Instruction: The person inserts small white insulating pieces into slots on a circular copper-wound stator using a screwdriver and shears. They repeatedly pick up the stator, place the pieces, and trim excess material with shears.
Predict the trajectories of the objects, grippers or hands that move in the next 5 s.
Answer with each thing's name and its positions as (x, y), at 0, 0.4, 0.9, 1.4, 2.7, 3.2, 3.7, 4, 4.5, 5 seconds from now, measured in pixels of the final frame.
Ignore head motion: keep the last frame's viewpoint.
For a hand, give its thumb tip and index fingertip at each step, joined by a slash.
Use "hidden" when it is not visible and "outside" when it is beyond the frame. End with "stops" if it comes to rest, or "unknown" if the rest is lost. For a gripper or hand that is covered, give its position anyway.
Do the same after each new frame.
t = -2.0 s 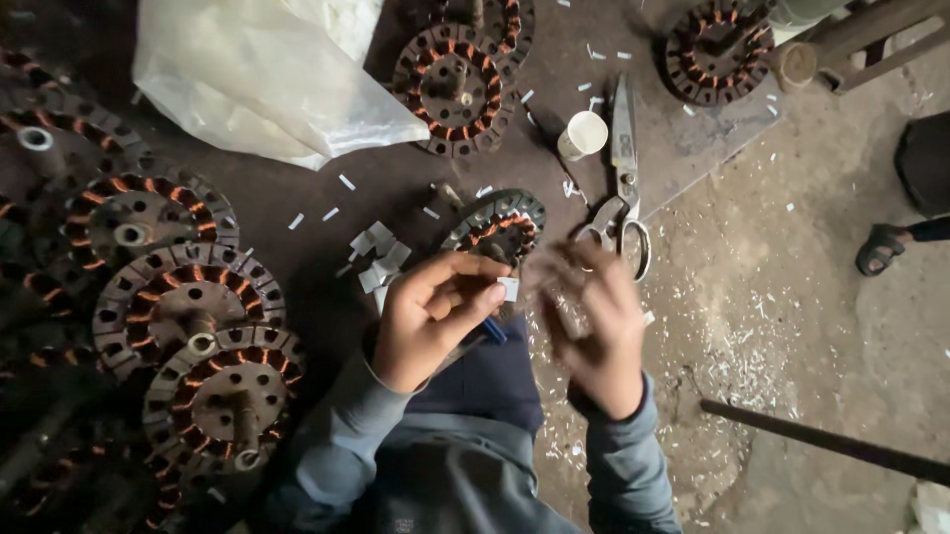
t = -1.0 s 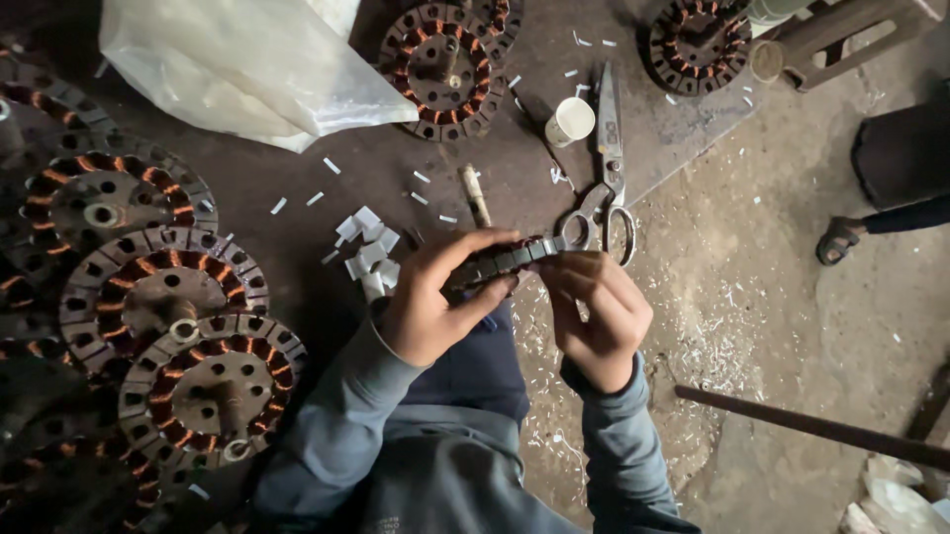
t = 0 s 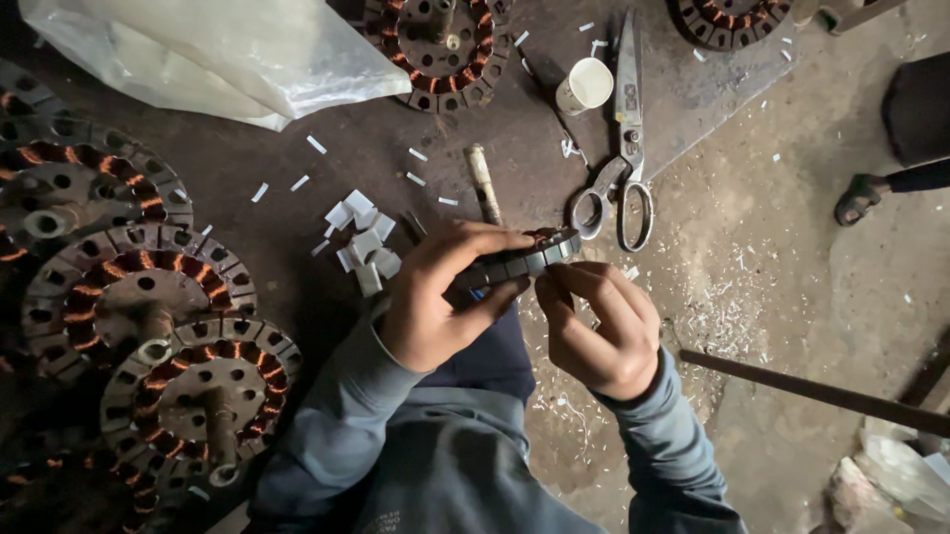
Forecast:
dark copper-wound stator with shaft: (512, 263) (477, 244) (516, 250) (548, 280) (523, 283) (541, 269) (524, 281) (516, 280) (506, 290) (507, 296)
blue-handled screwdriver: (477, 306) (477, 306) (477, 306) (477, 306) (477, 306) (477, 306) (464, 278) (612, 345) (610, 344) (600, 310)
left hand: (515, 279)/(524, 239) (469, 273)/(482, 222) (500, 278)/(523, 232) (537, 309)/(555, 267) (544, 324)/(544, 281) (553, 294)/(540, 251) (525, 299)/(513, 263) (526, 300)/(512, 265) (517, 316)/(503, 280) (515, 330)/(507, 284)
right hand: (555, 282)/(554, 290) (508, 282)/(495, 263) (545, 288)/(537, 273) (583, 304)/(587, 301) (522, 343)/(565, 275) (537, 304)/(615, 241) (497, 331)/(514, 314) (703, 445)/(717, 411) (617, 406)/(659, 392) (574, 366)/(694, 355)

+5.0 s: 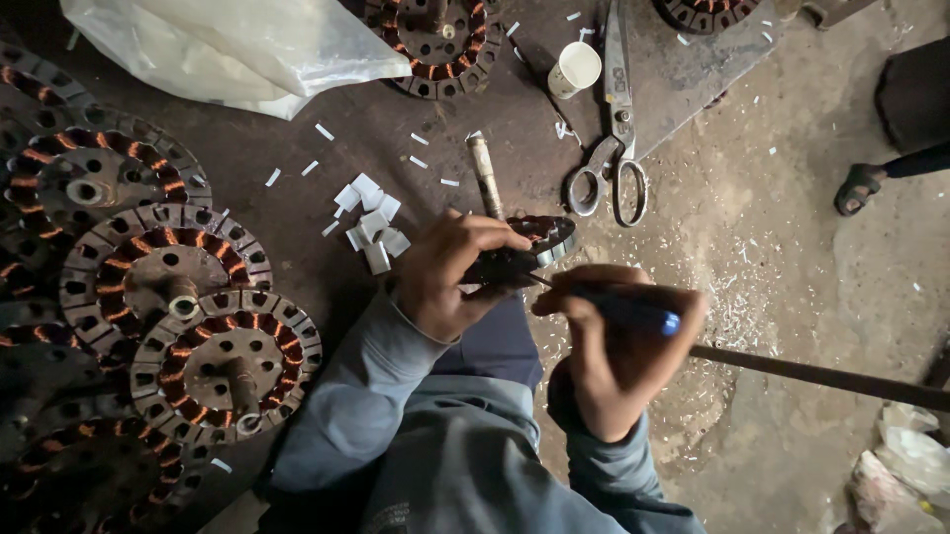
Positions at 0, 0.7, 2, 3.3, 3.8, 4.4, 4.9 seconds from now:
blue-handled screwdriver: (606, 304) (641, 347) (635, 307) (638, 289) (617, 327) (648, 338) hidden
left hand: (525, 285)/(514, 239) (529, 279)/(518, 241) (512, 276)/(517, 238) (515, 273)/(514, 239) (514, 274)/(518, 240) (529, 267)/(516, 241) (526, 263)/(515, 226)
right hand: (582, 310)/(691, 280) (650, 346)/(681, 331) (585, 283)/(606, 282) (597, 277)/(612, 268) (568, 279)/(609, 283) (611, 314)/(621, 308) (569, 349)/(576, 307)

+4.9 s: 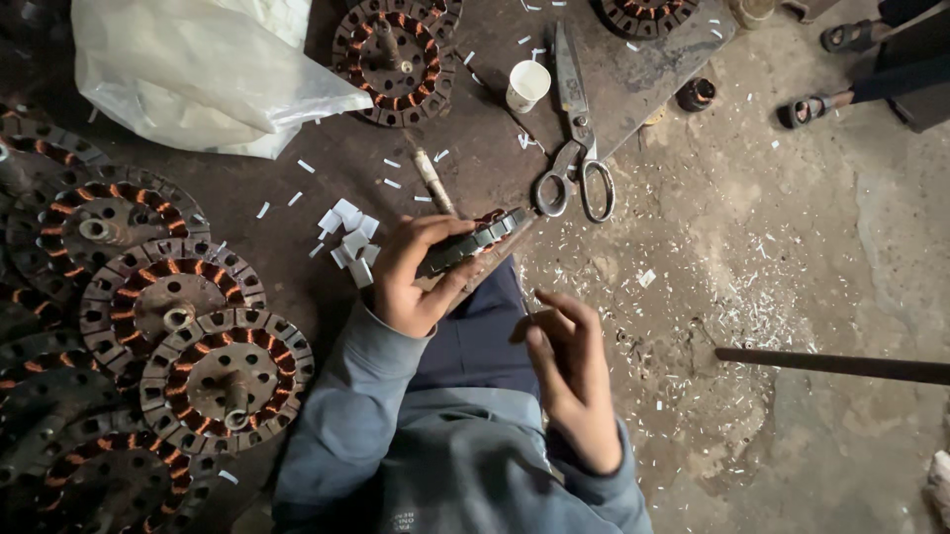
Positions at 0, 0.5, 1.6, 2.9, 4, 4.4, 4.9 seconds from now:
blue-handled screwdriver: hidden hidden hidden hidden (602, 339) (608, 307) (546, 221)
left hand: (480, 257)/(464, 224) (484, 264)/(466, 228) (475, 272)/(468, 235) (480, 288)/(485, 243) (483, 262)/(467, 229) (498, 245)/(476, 211) (495, 252)/(471, 207)
right hand: (532, 335)/(536, 296) (517, 318)/(507, 276) (532, 339)/(494, 276) (521, 324)/(508, 289) (593, 344)/(619, 336) (619, 317)/(632, 292) (536, 233)/(557, 195)

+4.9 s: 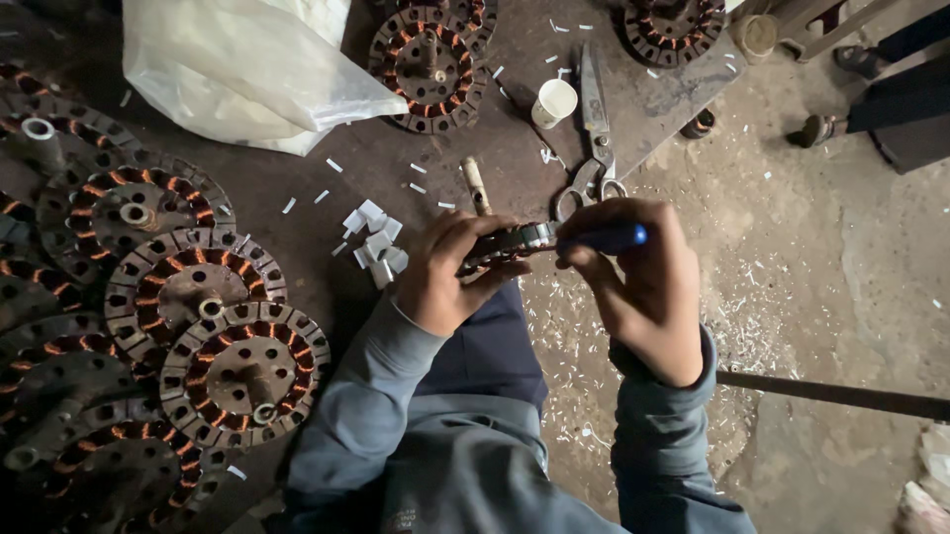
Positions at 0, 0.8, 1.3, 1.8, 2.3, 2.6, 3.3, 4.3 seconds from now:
dark copper-wound stator with shaft: (502, 245) (497, 247) (496, 242) (495, 224) (494, 212) stops
blue-handled screwdriver: (586, 240) (622, 236) (594, 302) (489, 313) (484, 303) stops
large metal shears: (600, 148) (600, 148) (600, 148) (600, 148) (600, 148) (600, 148) (606, 155) (519, 287)
small white insulating piece: hidden hidden hidden hidden hidden hidden (441, 241) (528, 273)
left hand: (527, 266)/(509, 222) (517, 266)/(498, 234) (508, 256)/(485, 225) (495, 228)/(477, 191) (420, 210)/(412, 181) (373, 226)/(366, 202) (439, 248)/(438, 231) (511, 289)/(509, 264)
right hand: (575, 251)/(599, 217) (625, 234)/(660, 188) (595, 309)/(643, 284) (493, 321)/(502, 317) (467, 278)/(475, 268) (483, 304)/(497, 280) (586, 202)/(617, 189) (503, 345)/(532, 332)

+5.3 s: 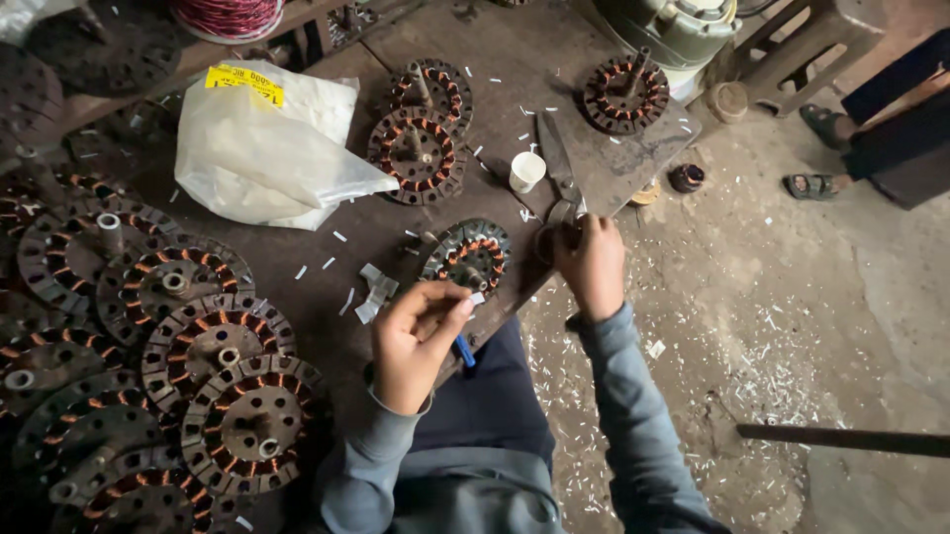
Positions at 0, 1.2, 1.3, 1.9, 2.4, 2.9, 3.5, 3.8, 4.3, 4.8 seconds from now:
dark copper-wound stator with shaft: (466, 263) (485, 286) (485, 289) (488, 295) (491, 298) (489, 303) (489, 312) (489, 336) (486, 355) (485, 346)
small white insulating piece: (475, 300) (507, 287) (505, 291) (501, 294) (501, 299) (500, 303) hidden hidden hidden hidden
left hand: (465, 307)/(463, 295) (490, 306)/(491, 267) (491, 305)/(490, 271) (491, 304)/(490, 275) (495, 313)/(494, 278) (498, 324)/(491, 283) (489, 325)/(488, 294) (509, 350)/(493, 315) (507, 360)/(492, 326) (507, 357)/(489, 319)
right hand: (558, 232)/(577, 220) (523, 293)/(523, 286) (522, 301)/(521, 292) (514, 311)/(509, 301) (536, 325)/(517, 310) (515, 338)/(502, 308) (517, 338)/(507, 314) (485, 361)/(508, 295) (485, 373)/(509, 315) (481, 361)/(505, 310)

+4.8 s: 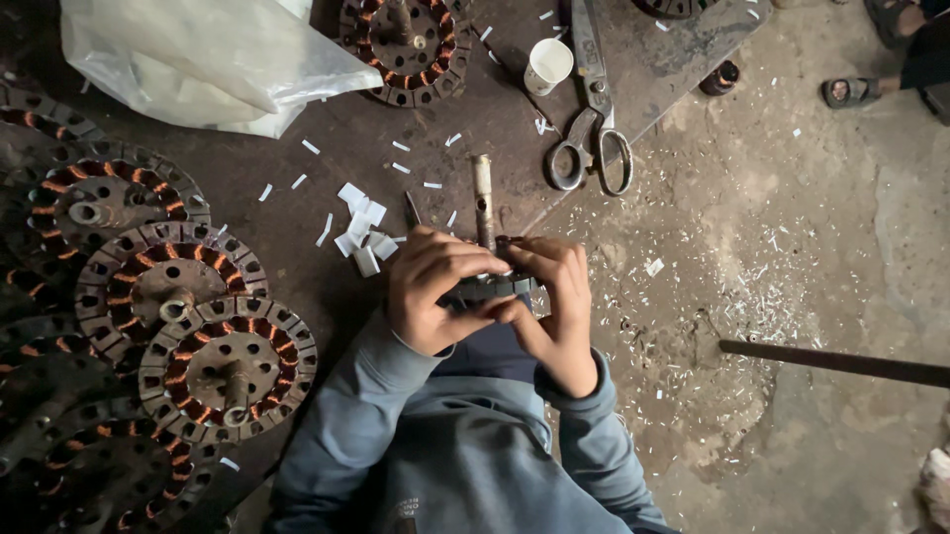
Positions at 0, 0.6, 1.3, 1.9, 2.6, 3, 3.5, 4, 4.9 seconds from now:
dark copper-wound stator with shaft: (490, 285) (493, 267) (500, 264) (498, 251) (433, 112) (433, 90) (432, 98) stops
thick rusty copper-wound stator: hidden hidden hidden hidden outside outside outside outside (585, 217)
left hand: (517, 307)/(498, 263) (490, 286)/(501, 253) (457, 246)/(450, 196) (495, 209)/(494, 203) (458, 79)/(439, 63) (448, 70)/(430, 53) (448, 116)/(415, 86) (427, 140)/(399, 125) (553, 284)/(527, 199)
right hand: (486, 306)/(516, 249) (509, 287)/(520, 227) (529, 297)/(534, 248) (535, 289)/(543, 233) (524, 258)/(532, 233) (522, 237)/(529, 213) outside outside (634, 97)/(608, 144)

